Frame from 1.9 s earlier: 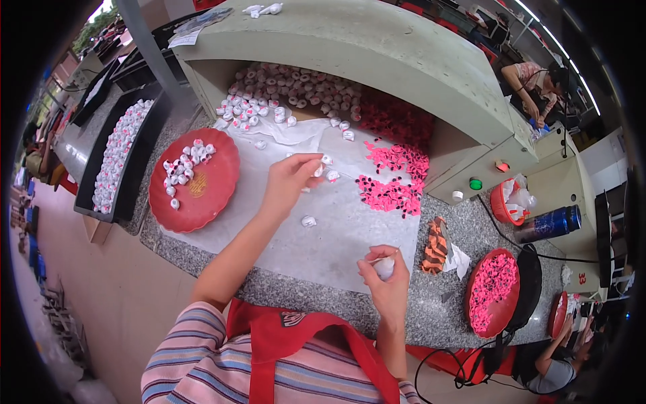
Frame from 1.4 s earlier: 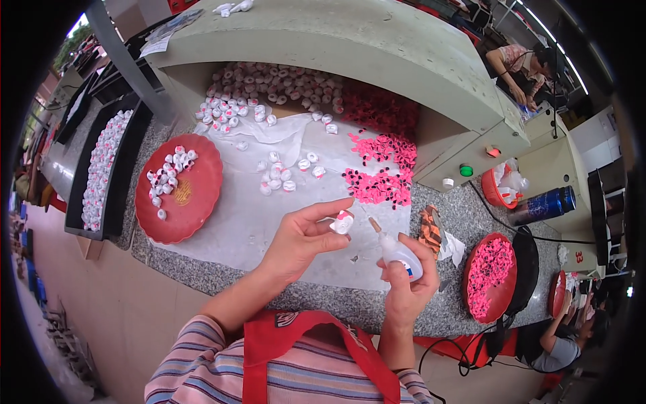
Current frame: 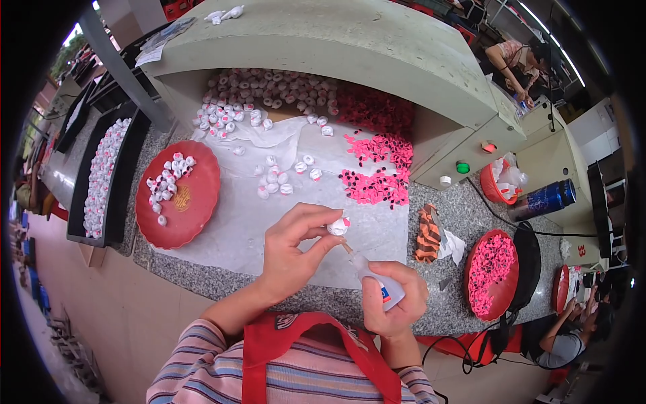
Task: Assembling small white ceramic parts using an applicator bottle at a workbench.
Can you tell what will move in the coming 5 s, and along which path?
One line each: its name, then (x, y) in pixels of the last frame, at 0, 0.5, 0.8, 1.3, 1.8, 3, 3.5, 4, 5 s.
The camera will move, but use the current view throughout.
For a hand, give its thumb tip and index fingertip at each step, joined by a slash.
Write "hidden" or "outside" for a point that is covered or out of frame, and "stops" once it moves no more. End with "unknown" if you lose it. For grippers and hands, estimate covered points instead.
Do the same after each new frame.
translucent glue applicator bottle: (382, 286) (388, 289) (391, 287) (404, 268) (399, 213) (385, 258) (382, 257) (347, 236) (399, 281)
small white ceramic part: (338, 226) (342, 227) (343, 227) (338, 224) (331, 223) (350, 245) (344, 249) (248, 199) (193, 166)
small white ceramic part: (294, 223) (294, 223) (294, 223) (294, 223) (294, 223) (294, 223) (294, 223) (294, 223) (344, 223)
left hand: (334, 238)/(338, 214) (336, 242)/(337, 213) (335, 244)/(337, 213) (333, 242)/(334, 212) (329, 239)/(328, 213) (342, 246)/(348, 230) (334, 253)/(341, 229) (258, 209)/(260, 197) (340, 235)/(343, 205)
right hand: (368, 277)/(377, 264) (374, 279)/(383, 267) (379, 278)/(387, 266) (393, 265)/(401, 250) (395, 217)/(399, 214) (352, 251)/(357, 239) (344, 258)/(354, 235) (320, 235)/(330, 222) (393, 281)/(404, 262)

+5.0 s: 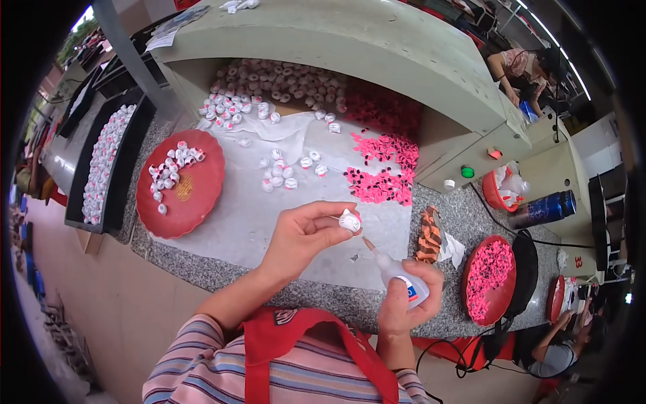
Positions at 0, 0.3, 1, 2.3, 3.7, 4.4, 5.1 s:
translucent glue applicator bottle: (403, 282) (396, 287) (393, 284) (392, 226) (384, 244) (378, 256) (385, 251)
small white ceramic part: (350, 221) (346, 224) (342, 223) (325, 217) (342, 229) (344, 237) (348, 244)
left hand: (345, 233)/(349, 203) (341, 240)/(344, 208) (335, 238)/(338, 210) (321, 231)/(322, 206) (334, 238)/(343, 216) (336, 241)/(344, 226) (338, 250)/(346, 230)
right hand: (396, 281)/(408, 263) (383, 280)/(397, 267) (378, 273)/(391, 265) (388, 229)/(389, 226) (350, 241)/(358, 235) (348, 246)/(355, 233) (351, 254)/(357, 238)

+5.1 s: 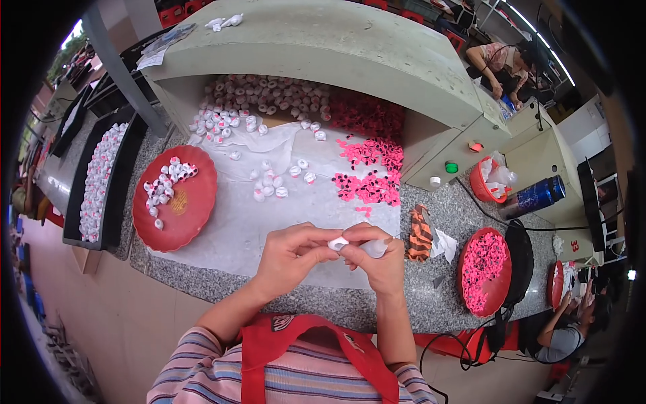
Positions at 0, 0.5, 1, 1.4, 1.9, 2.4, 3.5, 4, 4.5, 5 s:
translucent glue applicator bottle: (374, 247) (376, 258) (375, 258) (370, 251) (356, 236) (329, 233) (372, 273) (368, 275) (374, 277) (376, 279)
small white ceramic part: (338, 243) (336, 237) (339, 240) (339, 236) (324, 233) hidden hidden hidden hidden hidden
small white ceramic part: (259, 194) (259, 194) (259, 194) (259, 194) (259, 194) (259, 194) (323, 221) stops
left hand: (329, 251)/(336, 230) (328, 243)/(334, 224) (332, 249)/(337, 228) (328, 241)/(332, 219) (317, 241)/(320, 227) (229, 199)/(222, 186) (321, 233)/(320, 210) (316, 232)/(317, 210) (318, 237)/(317, 210) (317, 238)/(316, 210)
right hand: (342, 253)/(347, 237) (346, 251)/(350, 232) (344, 250)/(349, 234) (340, 247)/(345, 232) (329, 238)/(334, 229) (306, 237)/(313, 221) (358, 266)/(370, 253) (353, 267)/(362, 257) (360, 268)/(369, 259) (361, 270)/(369, 261)

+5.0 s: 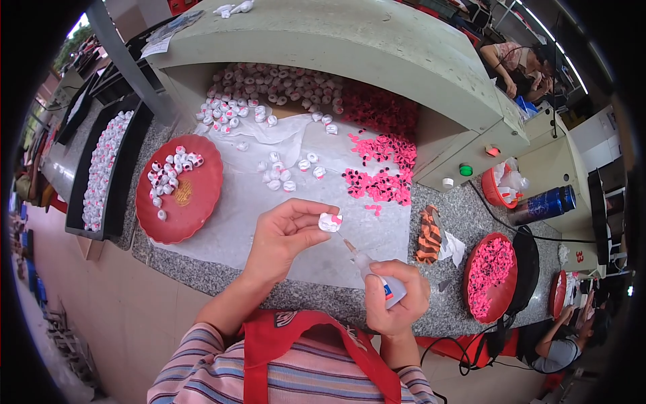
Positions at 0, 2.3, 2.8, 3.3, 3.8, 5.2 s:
translucent glue applicator bottle: (385, 285) (385, 252) (382, 254) (374, 247) (382, 247) (374, 258)
small white ceramic part: (330, 222) (350, 240) (348, 238) (345, 227) (350, 243) (335, 240)
tiny pink and black piece: hidden (352, 244) (349, 244) (344, 233) hidden (343, 244)
left hand: (325, 238)/(326, 208) (340, 245)/(348, 232) (339, 247)/(347, 231) (335, 233)/(341, 215) (341, 252)/(348, 233) (332, 248)/(340, 231)
right hand: (370, 275)/(378, 266) (352, 249)/(358, 235) (351, 248)/(357, 239) (347, 242)/(356, 229) (351, 251)/(357, 237) (340, 253)/(345, 236)

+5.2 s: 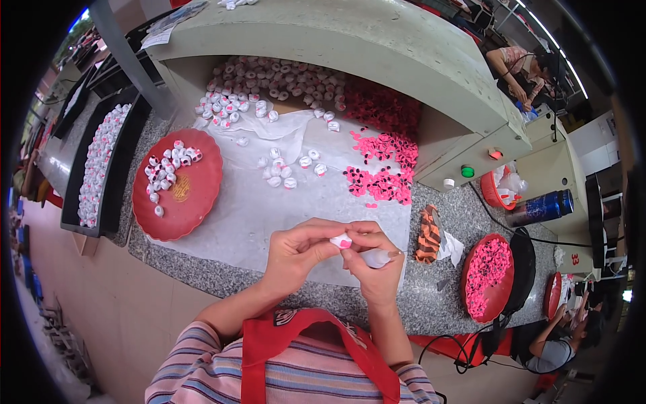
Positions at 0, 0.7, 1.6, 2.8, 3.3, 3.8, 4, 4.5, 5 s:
translucent glue applicator bottle: (376, 258) (371, 259) (361, 235) (387, 292) (384, 290) (388, 290) (380, 290) (384, 290) (389, 291)
small white ceramic part: (341, 240) (342, 231) hidden (171, 222) stops
small white ceramic part: (275, 181) (275, 181) (275, 181) (345, 229) (342, 229) stops
left hand: (335, 248)/(343, 230) (333, 235)/(338, 212) (242, 193)/(240, 179) (341, 242)/(344, 215) (340, 240)/(340, 218) stops
right hand: (343, 253)/(348, 236) (343, 247)/(352, 232) (333, 232)/(339, 225) (373, 283)/(390, 268) (370, 280)/(386, 268) (372, 282)/(382, 271) (370, 278)/(380, 269) unknown

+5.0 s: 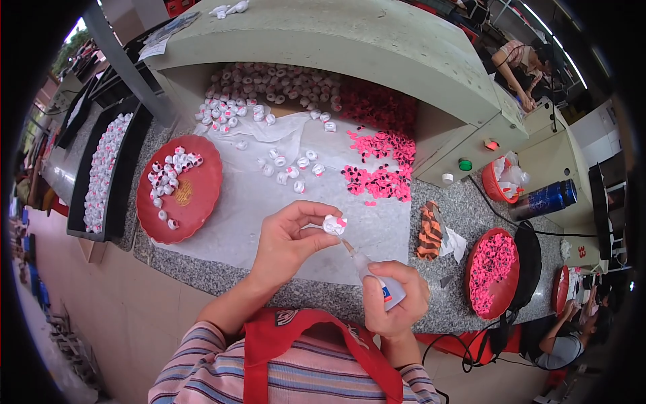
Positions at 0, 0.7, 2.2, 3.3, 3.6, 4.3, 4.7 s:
translucent glue applicator bottle: (384, 286) (390, 213) (381, 251) (388, 251) (385, 249) (354, 230) (375, 232)
small white ceramic part: (334, 224) (325, 224) (343, 240) (354, 239) (349, 249) (192, 176) (188, 182)
small white ceramic part: (299, 186) (299, 186) (299, 186) (299, 186) (299, 186) (299, 186) (315, 193)
tiny pink and black piece: hidden (379, 209) (346, 243) (354, 234) hidden hidden hidden
left hand: (333, 241)/(332, 211) (325, 236)/(326, 213) (336, 245)/(343, 232) (342, 244)/(344, 219) (343, 257)/(347, 237) (235, 188)/(231, 172) (317, 201)/(318, 184)
right hand: (368, 277)/(378, 266) (378, 213)/(386, 208) (345, 250)/(355, 233) (355, 246)/(362, 233) (354, 249)/(358, 239) (334, 230)/(346, 217) (366, 238)/(378, 221)

